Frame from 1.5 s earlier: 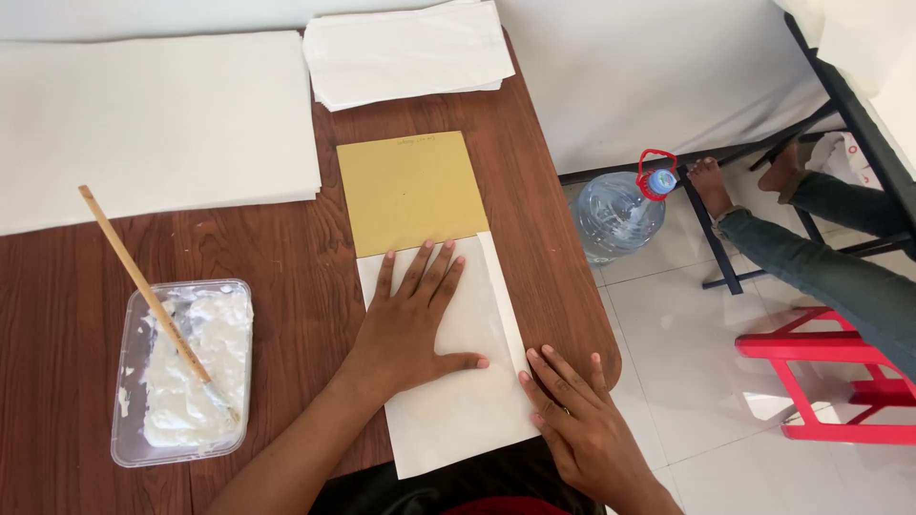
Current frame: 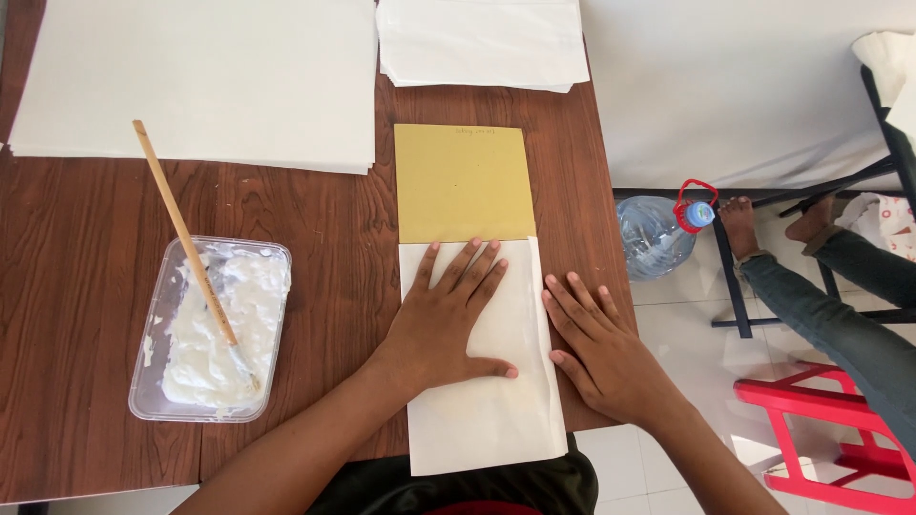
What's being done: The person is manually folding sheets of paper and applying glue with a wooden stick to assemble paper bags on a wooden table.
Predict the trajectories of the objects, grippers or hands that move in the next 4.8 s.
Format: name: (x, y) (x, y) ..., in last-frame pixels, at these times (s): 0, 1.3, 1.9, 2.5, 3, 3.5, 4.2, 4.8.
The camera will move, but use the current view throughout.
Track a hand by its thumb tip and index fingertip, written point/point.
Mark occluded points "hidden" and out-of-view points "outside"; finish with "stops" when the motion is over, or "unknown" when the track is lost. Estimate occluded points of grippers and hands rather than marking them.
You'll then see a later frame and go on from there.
left hand: (520, 377)/(505, 260) (500, 321)/(505, 265) (499, 287)/(519, 258) (501, 282)/(521, 251) (510, 283)/(524, 253) (510, 278)/(525, 253) (503, 287)/(520, 258) (506, 281)/(523, 249)
right hand: (554, 352)/(543, 294) (537, 299)/(531, 293) (556, 343)/(535, 328) (562, 455)/(560, 416) (561, 440)/(552, 440) (549, 445)/(542, 450) (550, 400)/(544, 358) (540, 449)/(536, 404)

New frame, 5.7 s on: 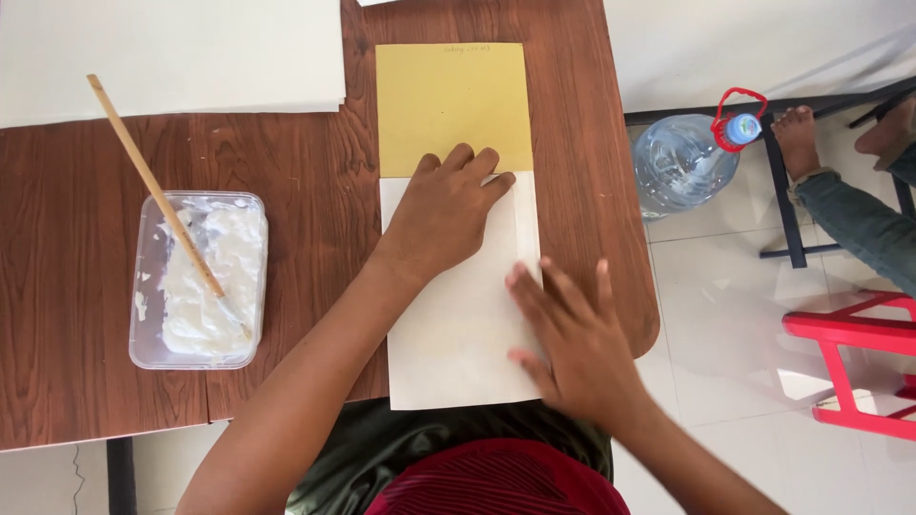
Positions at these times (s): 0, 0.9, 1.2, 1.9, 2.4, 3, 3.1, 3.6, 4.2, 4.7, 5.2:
white paper bag: (462, 290) (473, 306) (478, 310) (472, 309) (473, 326) (470, 301) (469, 297) (461, 287) stops
left hand: (475, 200)/(506, 185) (456, 353)/(463, 297) (429, 415)/(441, 374) (414, 389)/(447, 358) (410, 366)/(450, 331) (406, 359)/(448, 317) (402, 356)/(449, 314) (404, 349)/(443, 306) (427, 343)/(444, 279) (443, 344)/(460, 317) (453, 292)/(443, 307)
right hand: (507, 352)/(507, 277) (566, 453)/(550, 440) (534, 423)/(542, 414) (541, 402)/(534, 400) (545, 416)/(556, 400) (551, 375)/(543, 389) (552, 374)/(541, 389) (523, 371)/(523, 389) (511, 334)/(503, 310) (510, 323)/(509, 331) (511, 304)/(508, 303)

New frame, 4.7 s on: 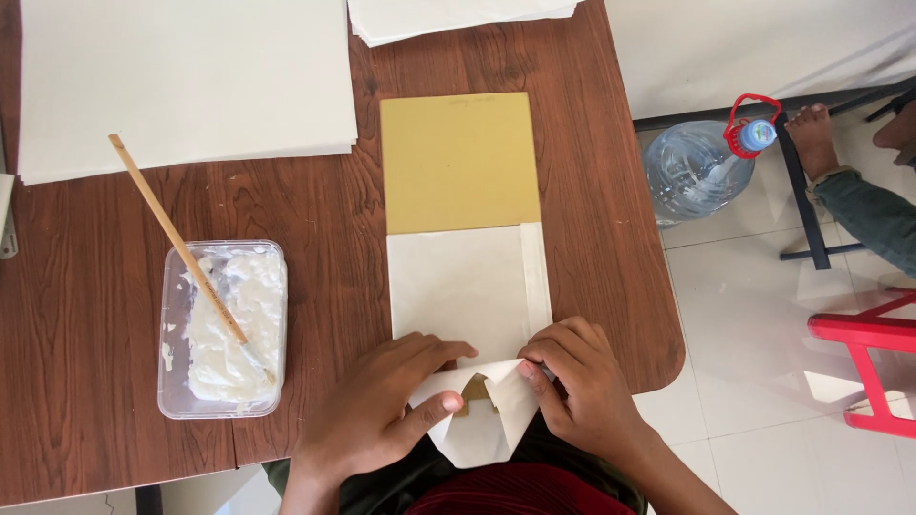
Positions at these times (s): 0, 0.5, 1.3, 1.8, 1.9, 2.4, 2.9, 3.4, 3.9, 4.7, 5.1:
left hand: (459, 395)/(475, 359) (467, 336)/(458, 349) (458, 304)/(445, 321) (465, 327)/(439, 352) (464, 323)/(442, 346) (449, 316)/(465, 322) (445, 330)/(469, 312) (464, 445)/(456, 431) (480, 477)/(485, 462) (486, 450)/(505, 446) (503, 453)/(501, 460)
right hand: (525, 362)/(524, 368) (526, 344)/(523, 340) (501, 329)/(509, 329) (508, 322)/(516, 326) (506, 326)/(515, 319) (511, 360)/(511, 358) (502, 362)/(493, 350) (502, 351)/(511, 317) (503, 326)/(516, 324) (509, 329)/(524, 329) (510, 328)/(524, 326)

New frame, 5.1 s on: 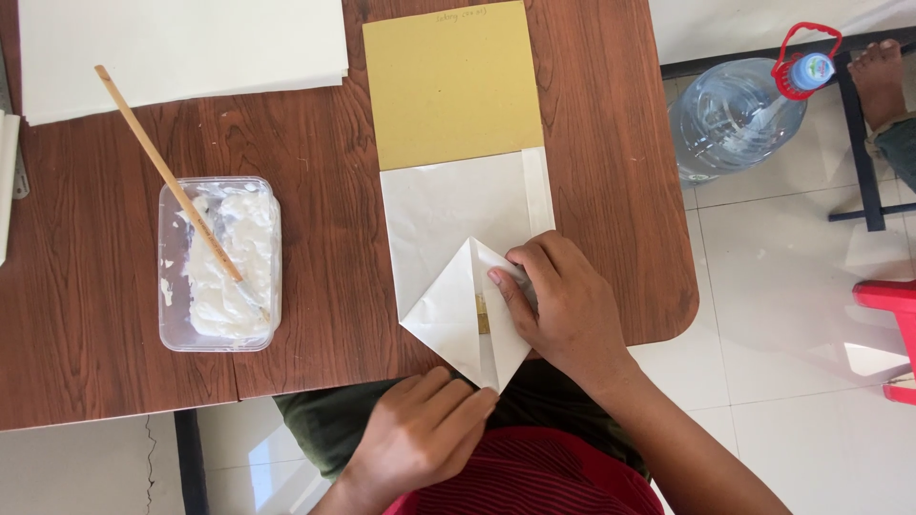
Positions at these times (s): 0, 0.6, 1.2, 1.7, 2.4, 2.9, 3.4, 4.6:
white paper bag: (475, 267) (473, 260) (468, 264) (459, 260) (462, 253) (458, 246) (473, 252) (457, 260)
yellow cardboard template: (452, 86) (460, 79) (459, 84) (451, 80) (453, 76) (467, 71) (473, 76) (457, 73)
left hand: (488, 393)/(486, 401) (482, 365)/(467, 280) (468, 312)/(477, 233) (457, 306)/(464, 223) (464, 332)/(458, 281) (445, 389)/(473, 405) (471, 379)/(483, 386) (450, 361)/(444, 293)
right hand: (500, 268)/(516, 267) (499, 265)/(509, 257) (486, 269)/(505, 276) (489, 320)/(487, 299) (487, 315)/(476, 298) (484, 316)/(465, 290) (491, 322)/(473, 299) (467, 375)/(458, 302)

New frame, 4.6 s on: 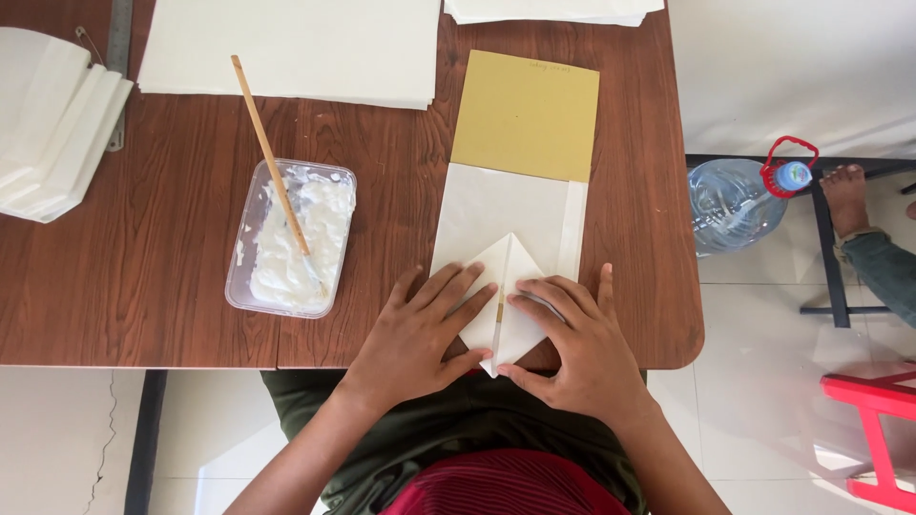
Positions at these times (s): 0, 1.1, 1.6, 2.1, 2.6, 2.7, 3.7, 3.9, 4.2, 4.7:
white paper bag: (508, 263) (502, 264) (502, 266) (502, 265) (503, 268) (507, 271) (505, 248) (512, 239) (513, 236) (505, 243)
yellow cardboard template: (525, 116) (503, 130) stops
wooden glue brush: hidden hidden hidden hidden hidden hidden (278, 169) (255, 80) (284, 88) (347, 70)
left hand: (487, 353)/(491, 290) (494, 323)/(509, 234) (496, 289)/(517, 240) (495, 279)/(508, 248) (492, 285)/(504, 242) (490, 292)/(508, 244) (507, 272)/(520, 245) (507, 271)/(517, 241) (509, 265)/(521, 239) (506, 266)/(507, 236)
right hand: (501, 367)/(505, 298) (534, 313)/(518, 299) (523, 293)/(530, 260) (531, 277)/(533, 261) (530, 288)/(534, 262) (533, 269)/(532, 256) (214, 120)/(236, 134) (200, 40)/(236, 64) (232, 95)/(263, 102) (270, 49)/(334, 52)

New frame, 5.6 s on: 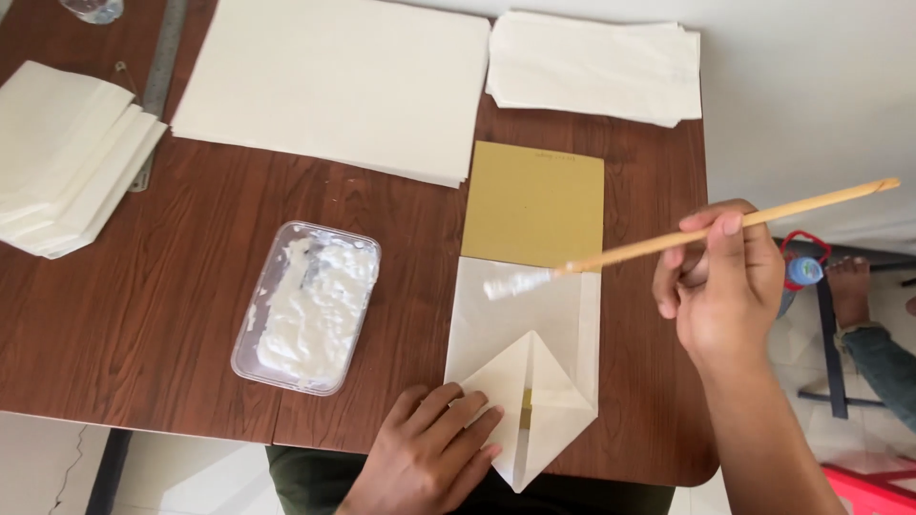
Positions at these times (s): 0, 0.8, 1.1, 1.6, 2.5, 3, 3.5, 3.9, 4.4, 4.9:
wooden glue brush: (691, 236) (675, 277) (686, 287) (692, 297) (703, 303) (718, 282) (719, 285) (716, 293) (720, 287) (720, 299)
left hand: (499, 446)/(494, 416) (561, 514)/(547, 415) (561, 507)/(549, 415) (560, 501)/(548, 414) (560, 497)/(548, 414) stops
right hand: (731, 216)/(690, 236) (656, 281)/(629, 299) (674, 290)/(641, 301) (678, 300)/(647, 306) (691, 307)/(658, 312) (722, 279)/(686, 295) (710, 285)/(674, 298) (708, 294)/(672, 301) (707, 290)/(671, 302) (717, 298)/(679, 305)

